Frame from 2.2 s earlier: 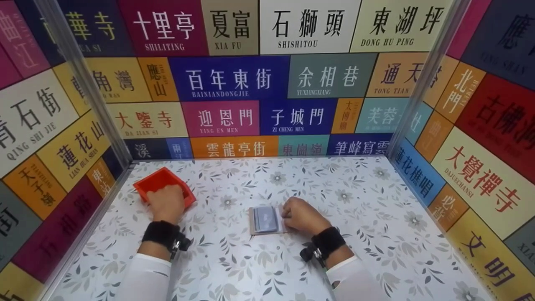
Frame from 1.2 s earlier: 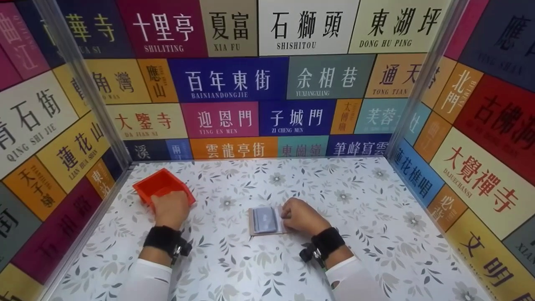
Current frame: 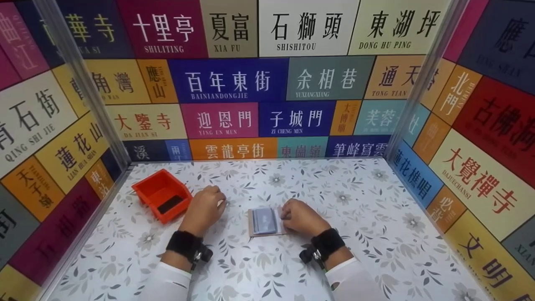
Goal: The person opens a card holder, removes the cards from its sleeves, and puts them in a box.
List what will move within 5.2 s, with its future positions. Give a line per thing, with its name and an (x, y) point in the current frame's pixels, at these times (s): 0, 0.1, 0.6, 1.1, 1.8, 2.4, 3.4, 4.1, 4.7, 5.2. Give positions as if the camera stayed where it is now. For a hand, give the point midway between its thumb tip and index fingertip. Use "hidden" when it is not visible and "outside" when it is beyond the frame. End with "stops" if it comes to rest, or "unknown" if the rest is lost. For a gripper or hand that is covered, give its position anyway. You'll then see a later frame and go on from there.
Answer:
left hand: (232, 197) (237, 199) (268, 215) (267, 220) (266, 221) (267, 221) (266, 228) stops
right hand: (287, 217) (288, 217) (288, 217) (287, 217) (287, 217) (287, 216) (273, 214) (281, 212) (294, 208) (295, 213)

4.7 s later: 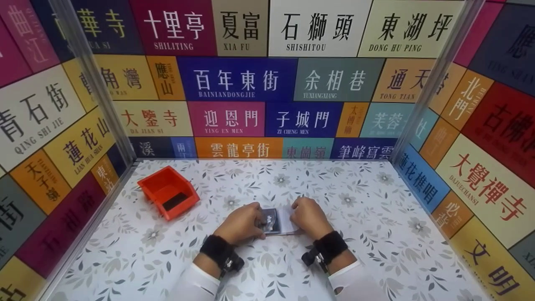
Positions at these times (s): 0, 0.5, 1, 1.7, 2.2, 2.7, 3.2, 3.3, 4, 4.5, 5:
right hand: (299, 209) (300, 214) (294, 209) (292, 214) (292, 216) (284, 209) (284, 209) (286, 209) (285, 212) stops

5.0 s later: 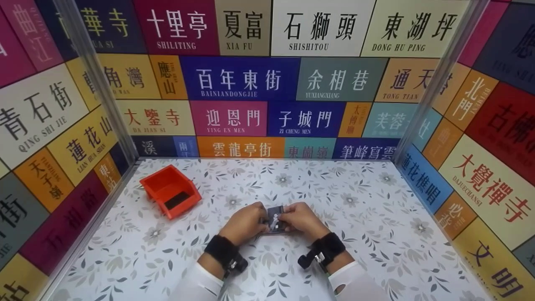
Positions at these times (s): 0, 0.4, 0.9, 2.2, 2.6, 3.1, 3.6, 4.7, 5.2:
black card: (276, 219) (277, 218) (285, 216) (279, 203) (275, 204) (275, 204) (275, 205) (268, 203) (254, 196)
left hand: (274, 223) (274, 222) (274, 223) (273, 210) (274, 198) (275, 197) (276, 200) (271, 198) (257, 191)
right hand: (284, 214) (287, 213) (293, 208) (289, 200) (286, 202) (285, 202) (284, 203) (292, 217) (292, 217)

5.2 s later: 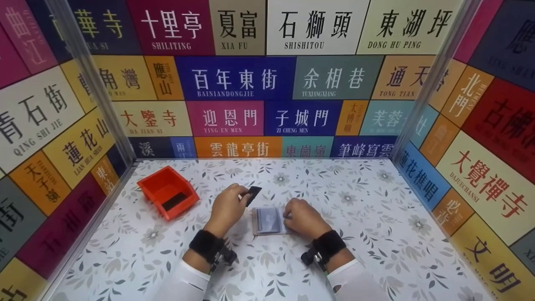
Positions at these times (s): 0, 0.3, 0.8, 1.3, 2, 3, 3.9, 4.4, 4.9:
black card: (252, 196) (228, 189) (192, 181) (188, 191) hidden (172, 199) stops
left hand: (254, 191) (233, 185) (190, 182) (183, 190) (192, 195) (233, 188) (273, 218) (270, 222) (269, 224)

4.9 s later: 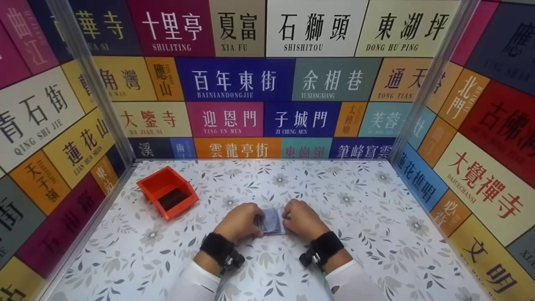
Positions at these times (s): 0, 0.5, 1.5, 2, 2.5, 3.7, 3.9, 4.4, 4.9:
right hand: (290, 216) (289, 216) (274, 221) (280, 218) (294, 202) (286, 213) (286, 212) (283, 209) (282, 206)

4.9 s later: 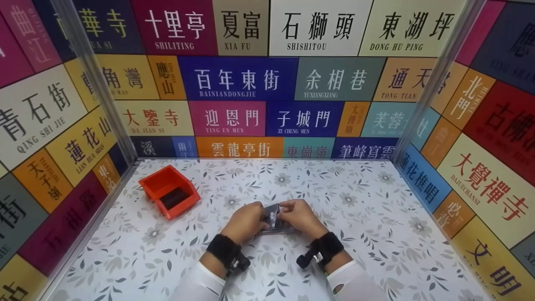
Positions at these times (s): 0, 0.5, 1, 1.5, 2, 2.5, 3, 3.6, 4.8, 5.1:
black card: (273, 217) (273, 216) (272, 216) (283, 206) (275, 202) (273, 203) (272, 203) (264, 200) (200, 181) (186, 186)
left hand: (272, 221) (273, 221) (272, 222) (271, 219) (272, 194) (275, 197) (274, 197) (267, 194) (198, 181) (183, 182)
right hand: (284, 206) (284, 206) (280, 209) (292, 201) (284, 199) (282, 200) (282, 202) (292, 214) stops

